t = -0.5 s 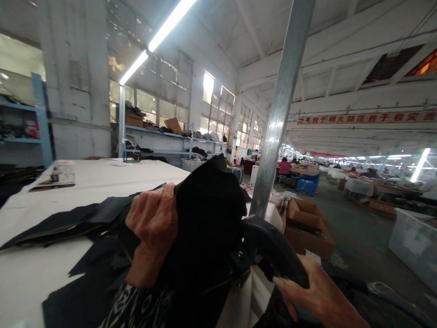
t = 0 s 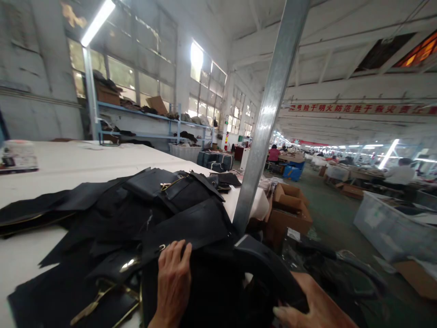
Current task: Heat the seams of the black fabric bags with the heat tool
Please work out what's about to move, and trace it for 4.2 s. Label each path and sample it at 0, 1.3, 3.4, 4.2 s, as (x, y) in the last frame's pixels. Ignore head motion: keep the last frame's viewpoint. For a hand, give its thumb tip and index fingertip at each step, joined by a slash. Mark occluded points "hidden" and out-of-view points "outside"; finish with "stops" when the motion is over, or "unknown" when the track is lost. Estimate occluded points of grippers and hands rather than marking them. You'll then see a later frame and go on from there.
black handheld heat tool: (272, 269) (235, 235) hidden (205, 289)
black fabric bag with gold zipper: (195, 269) (179, 266) (182, 278) (190, 293)
left hand: (184, 260)/(191, 246) (202, 245)/(205, 247) (130, 283)/(140, 270) (159, 260)/(160, 270)
right hand: (275, 306)/(273, 292) (232, 242)/(238, 249) unknown

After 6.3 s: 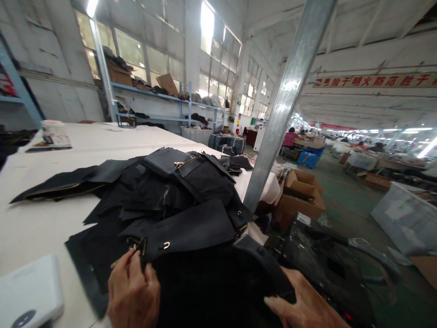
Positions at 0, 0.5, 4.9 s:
black handheld heat tool: (266, 266) (276, 277) hidden
black fabric bag with gold zipper: (201, 269) (191, 296) (106, 122)
left hand: (151, 261)/(141, 247) outside/(228, 327) (27, 84)/(28, 112)
right hand: (266, 295)/(265, 292) (281, 313)/(285, 313) unknown

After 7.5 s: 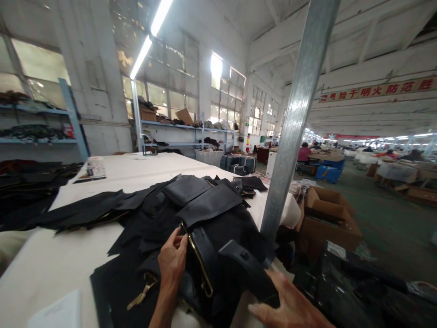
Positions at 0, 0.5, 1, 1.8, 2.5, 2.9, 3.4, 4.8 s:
black handheld heat tool: (247, 271) (240, 272) (232, 274) (225, 264) (222, 266) (219, 249) (249, 262) outside
black fabric bag with gold zipper: (222, 239) (222, 234) (222, 245) (219, 266) (215, 265) (217, 276) (213, 286) outside
left hand: (187, 232)/(180, 228) (195, 224)/(197, 225) (192, 229)/(192, 237) (188, 241)/(186, 247) (191, 245)/(190, 252) (191, 251)/(191, 248) (163, 288)/(161, 287) outside

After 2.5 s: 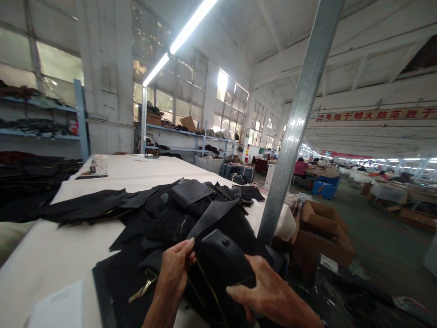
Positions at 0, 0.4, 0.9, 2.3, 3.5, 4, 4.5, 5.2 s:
black handheld heat tool: (227, 257) (225, 244) (250, 256) outside hidden (270, 311) outside (327, 315)
black fabric bag with gold zipper: (222, 255) (222, 265) (217, 279) outside outside outside outside (188, 249)
left hand: (199, 239)/(197, 247) (199, 245)/(197, 244) (169, 279)/(167, 279) outside outside unknown
right hand: (232, 292)/(231, 285) (226, 268)/(230, 267) (251, 287)/(253, 286) outside unknown

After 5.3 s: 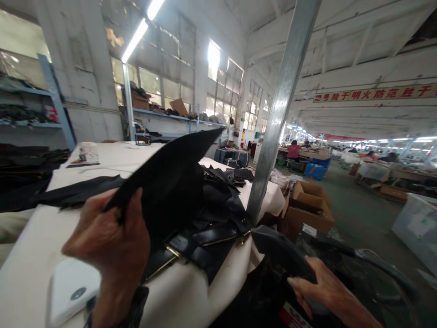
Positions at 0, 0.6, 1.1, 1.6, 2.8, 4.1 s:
black handheld heat tool: (283, 253) (241, 277) (219, 266) (218, 269) (193, 255) (173, 254)
black fabric bag with gold zipper: (171, 187) (175, 232) (173, 230) (176, 230) (179, 228) (185, 233)
left hand: (145, 201)/(142, 204) (172, 281)/(182, 257) (172, 282)/(181, 257) (173, 283)/(180, 257) (138, 253)/(142, 259) (151, 270)/(150, 274)
right hand: (288, 280)/(295, 288) (249, 308)/(245, 291) (226, 292)/(226, 288) (226, 297)/(226, 278) (199, 282)/(201, 255) (178, 272)/(183, 272)

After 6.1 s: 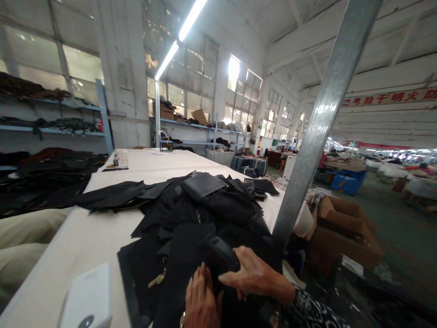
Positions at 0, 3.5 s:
black handheld heat tool: (220, 254) (340, 317)
black fabric bag with gold zipper: (198, 269) (245, 287)
left hand: (213, 288)/(207, 271) (234, 322)/(255, 301)
right hand: (225, 280)/(228, 270) outside

